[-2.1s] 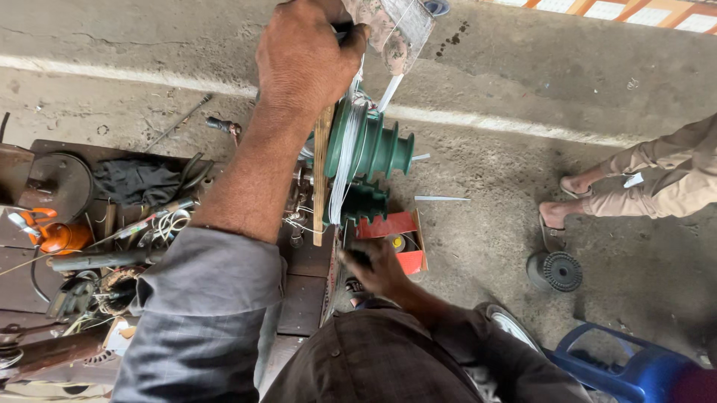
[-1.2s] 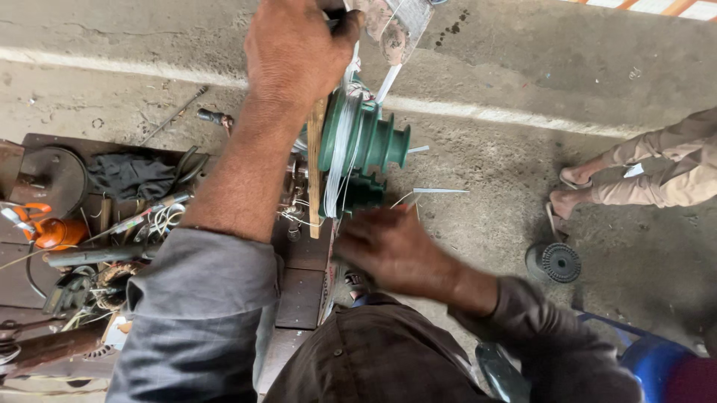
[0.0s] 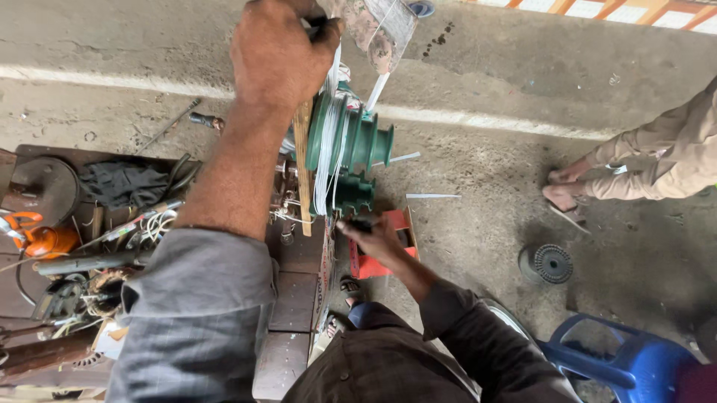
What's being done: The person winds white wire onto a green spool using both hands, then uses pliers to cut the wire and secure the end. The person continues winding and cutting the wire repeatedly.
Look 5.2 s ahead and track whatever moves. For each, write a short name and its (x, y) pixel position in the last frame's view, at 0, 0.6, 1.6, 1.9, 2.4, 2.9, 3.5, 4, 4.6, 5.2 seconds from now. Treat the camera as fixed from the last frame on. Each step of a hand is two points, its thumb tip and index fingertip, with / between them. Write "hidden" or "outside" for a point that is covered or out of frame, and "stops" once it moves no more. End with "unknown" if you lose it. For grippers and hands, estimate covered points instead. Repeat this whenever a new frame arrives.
white wire: (333, 153) (330, 151) (340, 154) (339, 153) (339, 155) (350, 157) (352, 154) (344, 157) (339, 154) (334, 154)
left hand: (336, 25)/(316, 21) (334, 24)/(318, 21) (337, 24)/(324, 20) (340, 22)/(326, 19) (344, 18)/(327, 15) stops
right hand: (339, 222)/(344, 220) (362, 101)/(369, 101) (344, 250)/(347, 243) (370, 100)/(382, 95) (353, 239)/(355, 235) (343, 233)/(350, 235) (355, 194)/(359, 187) (378, 91)/(382, 85) (374, 107)/(390, 95) (357, 228)/(362, 225)

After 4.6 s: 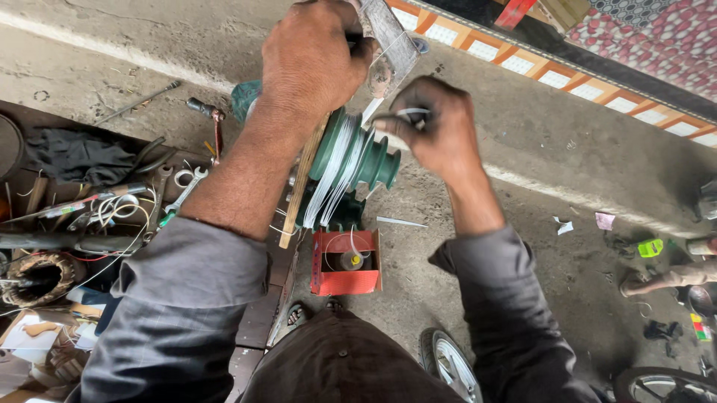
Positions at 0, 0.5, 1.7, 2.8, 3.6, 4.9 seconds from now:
right hand: (382, 132)/(398, 124) (348, 249)/(354, 247) (318, 271)/(323, 267) (367, 152)/(365, 156) (341, 210)/(339, 210) (339, 216)/(333, 209)

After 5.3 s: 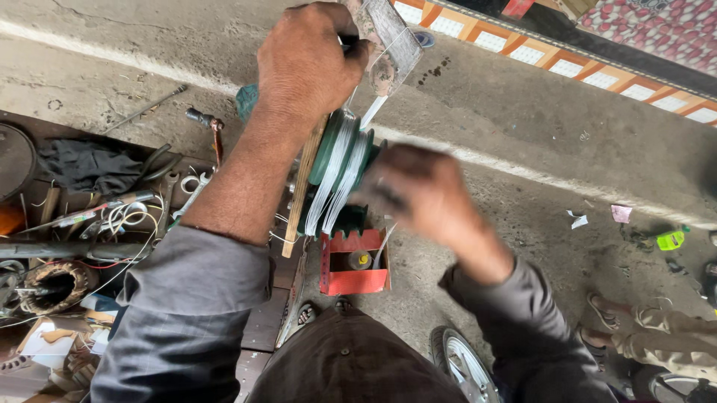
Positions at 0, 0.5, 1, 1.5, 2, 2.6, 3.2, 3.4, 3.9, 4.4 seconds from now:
right hand: (367, 197)/(381, 192) (326, 285)/(335, 283) (351, 199)/(353, 198) (388, 128)/(401, 117) (350, 247)/(357, 242) (335, 280)/(343, 280) (319, 280)/(330, 279) (364, 191)/(377, 183) (320, 286)/(332, 284) (347, 211)/(354, 199)

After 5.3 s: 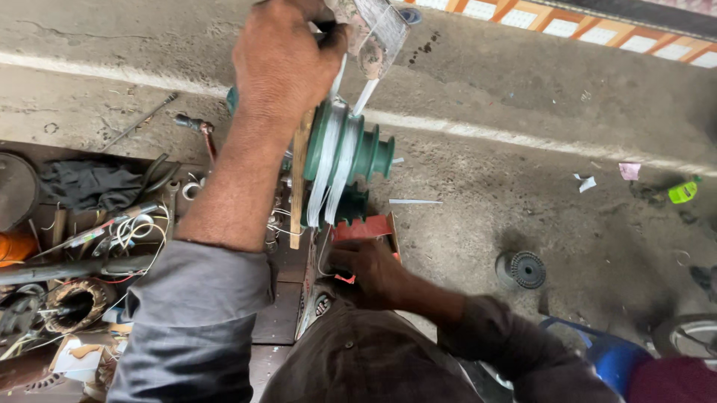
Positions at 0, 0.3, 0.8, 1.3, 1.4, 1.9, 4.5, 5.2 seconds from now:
left hand: (344, 33)/(328, 24) (340, 33)/(326, 30) (339, 32)/(328, 25) (344, 32)/(330, 25) (345, 34)/(330, 25) (342, 34)/(325, 32) (327, 32)/(305, 33) (342, 34)/(327, 26)
right hand: (332, 270)/(342, 267) (368, 109)/(381, 112) (355, 218)/(363, 208) (331, 235)/(334, 233) (337, 229)/(346, 218) (369, 187)/(366, 176) (327, 274)/(327, 266) (348, 103)/(359, 93)

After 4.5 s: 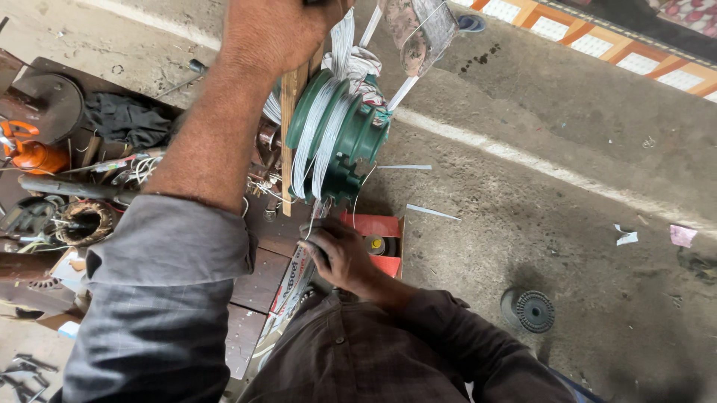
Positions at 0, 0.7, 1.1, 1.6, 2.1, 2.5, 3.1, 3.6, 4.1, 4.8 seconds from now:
white wire: (323, 140) (326, 139) (340, 141) (340, 149) (336, 145) (314, 135) (341, 149) (326, 141) (332, 145) (332, 146)
left hand: outside outside (360, 4)/outside (355, 6)/(343, 1) (353, 3)/outside stops
right hand: (304, 246)/(305, 238) (352, 75)/(366, 68) (368, 84)/(368, 77) (368, 126)/(366, 121) (299, 229)/(309, 234) (328, 137)/(362, 134) (324, 207)/(327, 214) (362, 90)/(384, 91) (295, 250)/(302, 246) (303, 253)/(311, 243)

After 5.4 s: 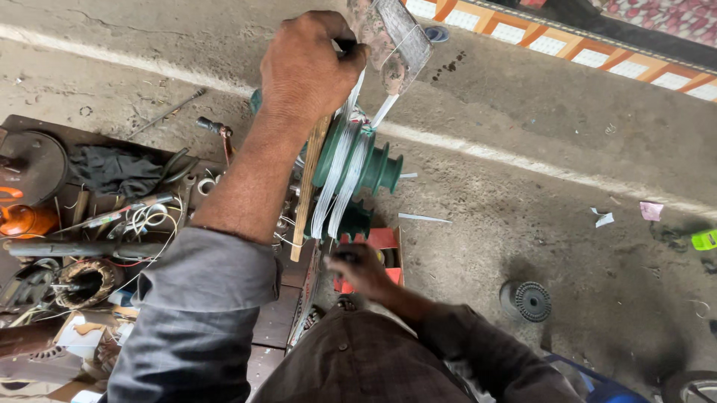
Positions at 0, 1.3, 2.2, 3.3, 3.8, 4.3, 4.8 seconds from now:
right hand: (331, 256)/(336, 262) (340, 227)/(344, 229) (337, 259)/(343, 254) (365, 196)/(364, 191) (374, 136)/(388, 131) (367, 180)/(373, 180) (318, 266)/(329, 273)

